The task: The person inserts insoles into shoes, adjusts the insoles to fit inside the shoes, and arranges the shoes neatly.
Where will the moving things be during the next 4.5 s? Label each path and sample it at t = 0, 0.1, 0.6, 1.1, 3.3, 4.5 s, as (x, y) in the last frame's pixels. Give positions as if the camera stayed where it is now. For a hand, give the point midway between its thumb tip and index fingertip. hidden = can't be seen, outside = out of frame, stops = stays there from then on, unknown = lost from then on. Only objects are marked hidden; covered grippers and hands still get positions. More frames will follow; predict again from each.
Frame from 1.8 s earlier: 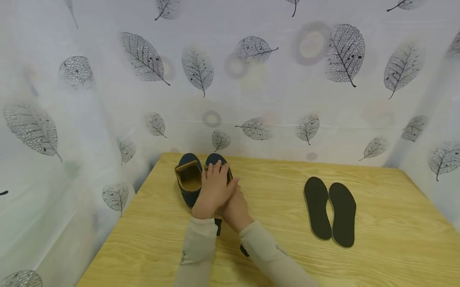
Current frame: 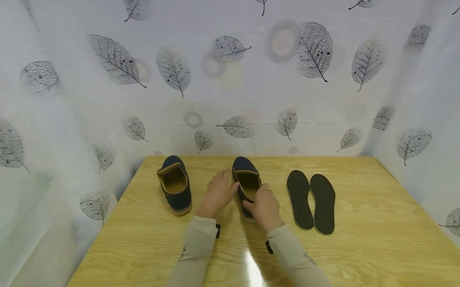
navy slip-on shoe: (247, 186) (250, 186) (259, 189) (267, 193) (274, 197) (274, 197)
left hand: (234, 176) (237, 176) (247, 181) (255, 186) (261, 187) (261, 187)
right hand: (253, 197) (255, 197) (263, 202) (272, 208) (322, 216) (327, 209)

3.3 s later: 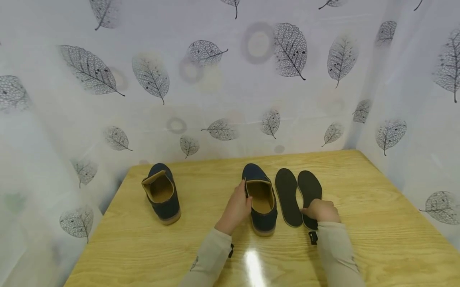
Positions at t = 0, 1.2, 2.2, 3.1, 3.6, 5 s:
black insole: (311, 197) (314, 196) (301, 181) (266, 175) (260, 189) (259, 187)
left hand: (247, 188) (247, 188) (247, 187) (240, 178) (244, 184) (252, 186)
right hand: (309, 212) (313, 205) (306, 191) (283, 190) (276, 195) (269, 192)

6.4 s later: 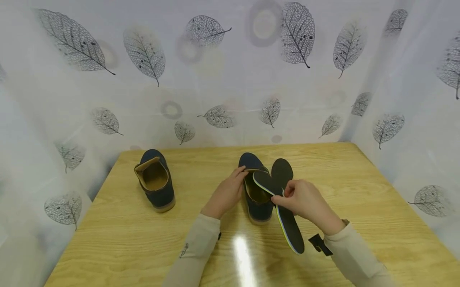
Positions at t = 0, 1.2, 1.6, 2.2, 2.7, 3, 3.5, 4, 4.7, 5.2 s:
black insole: (282, 207) (260, 197) (259, 197) (261, 196) (265, 196) (262, 192) (260, 188) (256, 184) stops
right hand: (279, 200) (258, 190) (255, 192) (258, 225) (268, 222) (268, 214) (263, 203) (258, 194) stops

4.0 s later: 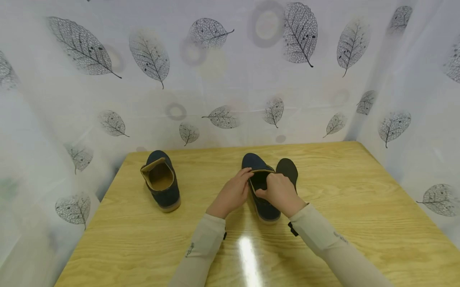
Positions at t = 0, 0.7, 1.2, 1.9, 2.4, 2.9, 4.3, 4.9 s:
right hand: (262, 194) (263, 195) (262, 194) (265, 192) (268, 183) (276, 184) (279, 177) (276, 178)

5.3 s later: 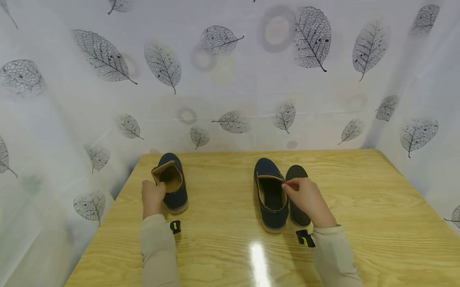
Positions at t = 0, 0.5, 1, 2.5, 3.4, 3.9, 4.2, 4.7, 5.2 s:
navy slip-on shoe: (171, 183) (173, 182) (180, 183) (223, 186) (229, 190) (233, 191) stops
left hand: (152, 183) (160, 190) (166, 189) (209, 186) (217, 188) (220, 188) stops
right hand: (283, 186) (289, 184) (292, 184) (290, 183) (234, 201) (237, 203) (237, 206) (283, 183) (302, 200)

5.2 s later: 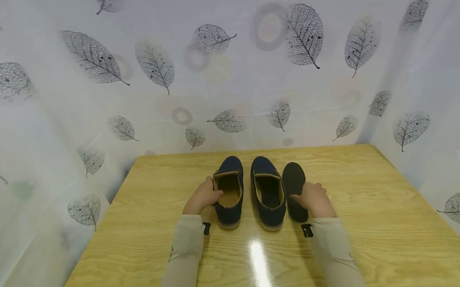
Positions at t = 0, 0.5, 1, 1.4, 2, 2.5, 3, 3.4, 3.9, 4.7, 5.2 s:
navy slip-on shoe: (229, 191) (228, 191) (229, 191) (231, 190) (234, 200) (234, 200) (234, 200) (234, 200) (234, 200) (222, 196) (220, 183)
black insole: (295, 191) (295, 189) (297, 187) (300, 180) (273, 158) (255, 177) (257, 184) (259, 186) (259, 185) (238, 208) (242, 217)
left hand: (217, 187) (217, 186) (217, 186) (219, 190) (218, 167) (240, 171) (245, 179) (249, 183) (249, 181) (221, 176) (221, 173)
right hand: (298, 198) (291, 206) (297, 200) (303, 191) (286, 176) (274, 185) (274, 187) (262, 187) (260, 187) (238, 209) (243, 217)

